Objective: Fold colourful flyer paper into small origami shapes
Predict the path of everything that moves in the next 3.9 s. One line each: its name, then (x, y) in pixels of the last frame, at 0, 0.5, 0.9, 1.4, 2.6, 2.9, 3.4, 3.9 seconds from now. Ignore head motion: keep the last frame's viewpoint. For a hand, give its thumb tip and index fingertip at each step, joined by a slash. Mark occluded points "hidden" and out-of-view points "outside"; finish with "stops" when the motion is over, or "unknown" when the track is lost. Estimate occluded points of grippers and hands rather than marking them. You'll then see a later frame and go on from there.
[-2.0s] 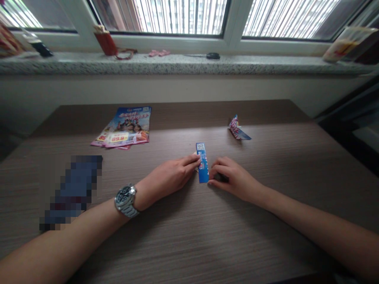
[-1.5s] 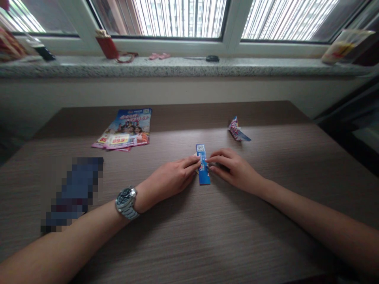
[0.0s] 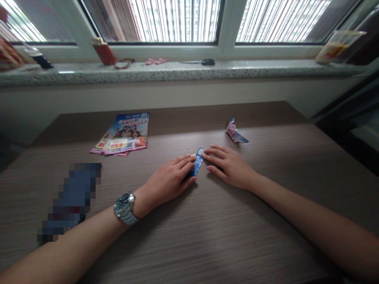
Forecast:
left hand: (196, 179)/(200, 164) (194, 178)/(203, 166) (194, 177)/(204, 167) (190, 178)/(203, 166) (193, 175)/(202, 165) (193, 174)/(202, 165) (194, 173)/(200, 166) (190, 167)/(194, 161)
right hand: (209, 169)/(200, 156) (207, 180)/(198, 159) (209, 168)/(205, 147) (211, 174)/(199, 158) (207, 172)/(201, 166) (208, 170)/(203, 167) (207, 169)/(204, 167) (210, 169)/(202, 160)

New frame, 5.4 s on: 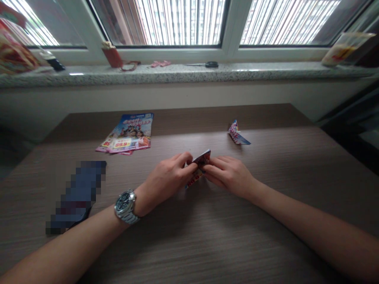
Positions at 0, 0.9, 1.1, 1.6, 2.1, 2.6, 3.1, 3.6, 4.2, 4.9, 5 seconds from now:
left hand: (192, 172)/(195, 169) (196, 174)/(196, 174) (196, 174)/(196, 174) (194, 174)/(193, 176) (192, 174)/(191, 175) (199, 193)/(195, 172) (193, 176)/(194, 172) (191, 174)/(196, 169) (190, 171)/(192, 168) (190, 168)/(191, 162) (189, 168)/(190, 162)
right hand: (206, 175)/(203, 171) (205, 175)/(202, 169) (205, 175)/(201, 169) (204, 177)/(202, 174) (207, 177)/(204, 173) (211, 173)/(206, 170) (209, 174)/(204, 170) (211, 171)/(204, 169) (211, 171)/(209, 171) (211, 169)/(210, 165) (210, 169)/(211, 165)

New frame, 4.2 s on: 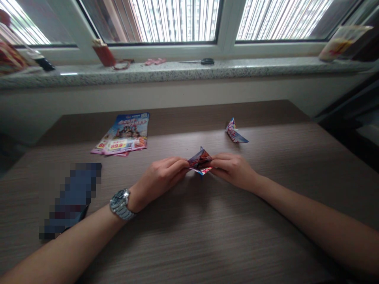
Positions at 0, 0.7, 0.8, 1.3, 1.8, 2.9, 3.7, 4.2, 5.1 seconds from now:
blue multicoloured folded flyer paper: (201, 162) (199, 161) (199, 161) (197, 160) (197, 161) (195, 156) (200, 154) stops
left hand: (187, 172)/(189, 168) (187, 168)/(188, 162) (187, 168)/(187, 162) (188, 165)/(187, 159) (187, 163)/(188, 156) (193, 167)/(192, 162) (192, 165)/(190, 170) (191, 163)/(188, 170) (192, 165)/(188, 175)
right hand: (209, 170)/(206, 171) (208, 169)/(208, 165) (208, 169)/(209, 164) (208, 163)/(209, 157) (207, 162)/(210, 158) (205, 163)/(209, 160) (207, 159)/(208, 159) (205, 161)/(207, 161) (206, 162)/(206, 161)

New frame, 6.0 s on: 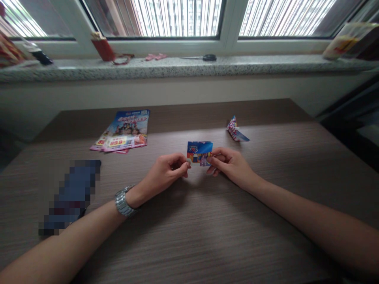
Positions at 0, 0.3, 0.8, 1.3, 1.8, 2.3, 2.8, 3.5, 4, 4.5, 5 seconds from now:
blue multicoloured folded flyer paper: (200, 154) (201, 153) (197, 166) stops
left hand: (191, 165)/(188, 173) (190, 163)/(187, 163) (194, 167)/(192, 161) (193, 166)/(192, 162) (194, 167)/(194, 163) (194, 167)/(193, 164) (194, 168)/(193, 164) (194, 168)/(194, 164) (193, 166)/(194, 164) stops
right hand: (206, 160)/(207, 159) (208, 157)/(207, 157) (204, 165)/(200, 162) (202, 167)/(199, 155) (204, 169)/(192, 160) (204, 170)/(192, 162) (204, 171)/(194, 162) (205, 171)/(195, 165) (204, 164)/(201, 155) (202, 163)/(203, 163) (202, 167)/(201, 165)

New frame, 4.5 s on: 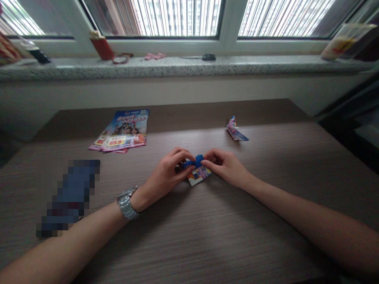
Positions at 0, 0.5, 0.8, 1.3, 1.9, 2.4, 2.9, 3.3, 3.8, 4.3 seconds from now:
blue multicoloured folded flyer paper: (197, 168) (195, 167) (195, 162) (195, 160) (193, 156) (194, 156) (193, 158) (192, 162) stops
left hand: (194, 167)/(196, 163) (194, 168)/(196, 164) (193, 169)/(197, 166) (191, 167)/(197, 159) (188, 166)/(190, 153) (188, 166)/(190, 159) (192, 170)/(190, 159) (195, 176)/(191, 145) (194, 174)/(196, 151) (197, 177)/(198, 153)
right hand: (201, 163)/(202, 162) (201, 166)/(200, 165) (202, 168)/(199, 165) (203, 167)/(200, 163) (207, 164)/(201, 162) (206, 166)/(202, 164) (207, 165)/(203, 165) (208, 169)/(201, 169) (207, 166)/(200, 165) (202, 165)/(200, 162)

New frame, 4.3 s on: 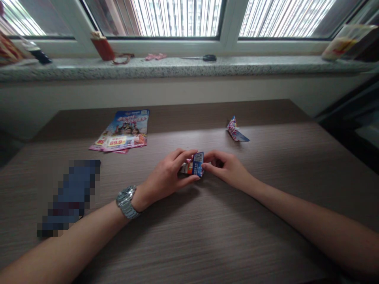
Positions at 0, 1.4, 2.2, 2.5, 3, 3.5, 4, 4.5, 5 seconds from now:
left hand: (197, 177)/(199, 153) (194, 168)/(196, 157) (192, 166)/(192, 165) (191, 166)/(192, 165) (191, 166)/(192, 166) (193, 165)/(194, 162) (193, 167)/(193, 162) (192, 168)/(193, 161) (193, 168)/(197, 158)

